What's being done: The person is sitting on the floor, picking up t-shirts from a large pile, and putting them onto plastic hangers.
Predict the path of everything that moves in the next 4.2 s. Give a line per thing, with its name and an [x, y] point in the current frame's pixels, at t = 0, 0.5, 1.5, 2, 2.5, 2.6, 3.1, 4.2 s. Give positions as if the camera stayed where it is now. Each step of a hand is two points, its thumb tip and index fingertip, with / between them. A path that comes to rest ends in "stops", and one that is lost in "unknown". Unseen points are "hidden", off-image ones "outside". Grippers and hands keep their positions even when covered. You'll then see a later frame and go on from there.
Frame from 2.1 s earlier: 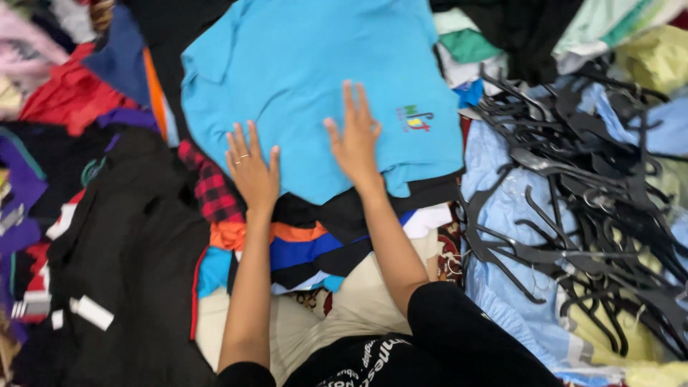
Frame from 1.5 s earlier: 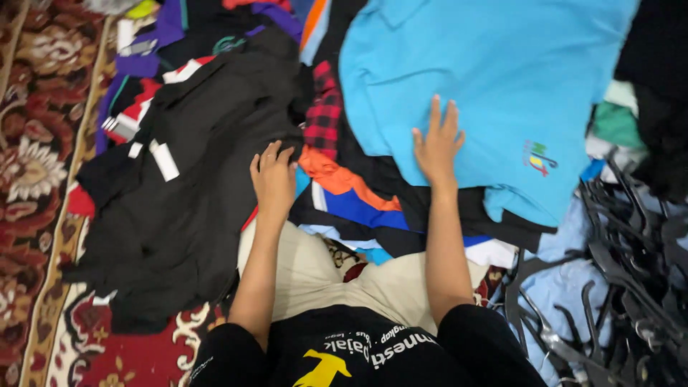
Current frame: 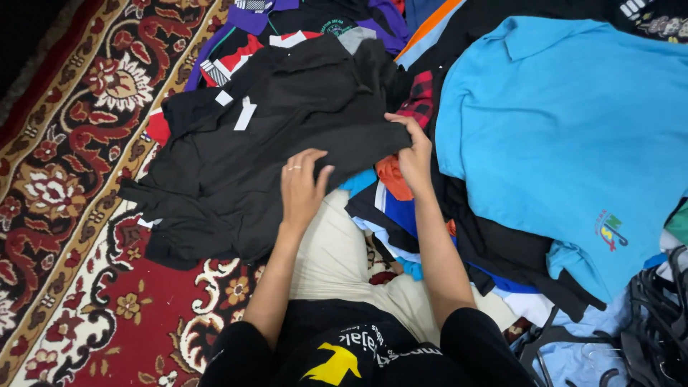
black t-shirt with white chest lettering: [277, 153] [307, 153] [382, 112] [359, 171] [356, 196] [356, 198] [360, 195] [383, 198]
left hand: [333, 167]/[326, 154] [331, 206]/[329, 163] [237, 118]/[230, 103] [249, 218]/[255, 205] [223, 221]/[234, 212] [255, 190]/[259, 177] [294, 116]/[294, 113] [305, 117]/[298, 106]
right hand: [398, 145]/[385, 125] [457, 122]/[460, 126] [578, 143]/[552, 140] [493, 216]/[481, 205] [490, 239]/[487, 213] [484, 202]/[487, 184] [437, 159]/[441, 149] [497, 135]/[509, 111]

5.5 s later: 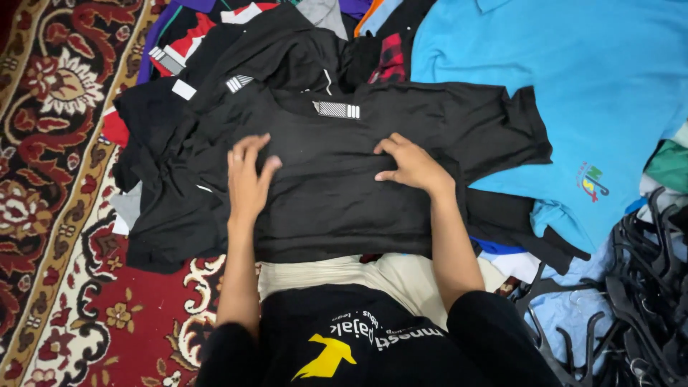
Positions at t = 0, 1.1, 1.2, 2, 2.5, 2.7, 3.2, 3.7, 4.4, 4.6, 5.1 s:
black t-shirt with white chest lettering: [339, 177] [319, 179] [314, 177] [308, 172] [314, 192] [323, 189] [319, 183] [323, 172] stops
left hand: [281, 161]/[270, 138] [196, 143]/[186, 160] [173, 150]/[173, 141] [160, 171]/[132, 169] [280, 116]/[284, 110] [302, 114]/[294, 99] [299, 112]/[302, 112] [283, 73]/[290, 73] [275, 35]/[283, 36] stops
right hand: [380, 180]/[379, 157] [302, 125]/[310, 120] [277, 102]/[283, 84] [283, 80]/[279, 65] [304, 155]/[306, 155] [335, 124]/[327, 99] [336, 128]/[333, 125] [308, 171]/[306, 154] [297, 233]/[286, 230] [295, 231]/[289, 210] [289, 281]/[275, 265]

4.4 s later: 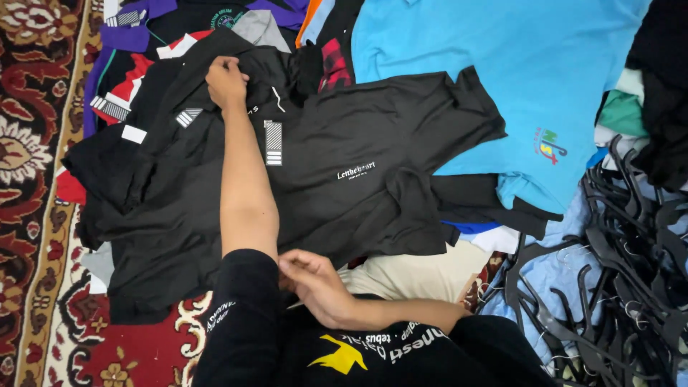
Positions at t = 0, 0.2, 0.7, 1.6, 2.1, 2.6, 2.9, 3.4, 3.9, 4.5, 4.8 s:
left hand: [229, 64]/[237, 63] [228, 67]/[236, 63] [225, 66]/[234, 63] [227, 67]/[237, 62] [228, 68]/[237, 64] [228, 66]/[237, 61] [229, 66]/[238, 61] [223, 51]/[229, 42] outside outside outside
right hand: [283, 266]/[273, 266] [282, 264]/[273, 242] [288, 312]/[270, 300] [279, 295]/[275, 274] [280, 297]/[276, 258] [280, 309]/[274, 285] [280, 297]/[273, 269] [308, 215]/[311, 214] [333, 166]/[330, 146] [333, 160]/[328, 140] [333, 158]/[329, 139]

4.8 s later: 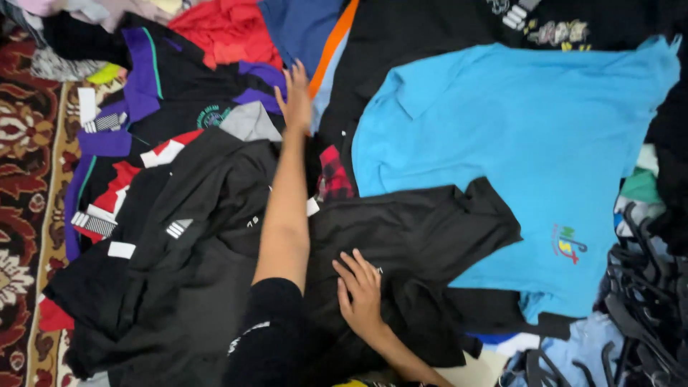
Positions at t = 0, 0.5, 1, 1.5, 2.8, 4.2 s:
black plastic hanger: [531, 380] [531, 380] [531, 380] [531, 380] outside [503, 297]
left hand: [304, 87]/[298, 66] [232, 109]/[265, 83] [229, 176]/[279, 138] [260, 259]/[310, 216] [398, 288]/[401, 273] outside/[528, 369]
right hand: [340, 283]/[335, 265] [338, 276]/[330, 261] [337, 286]/[330, 273] [316, 292]/[298, 279] [593, 386]/outside [602, 340]/[609, 335]

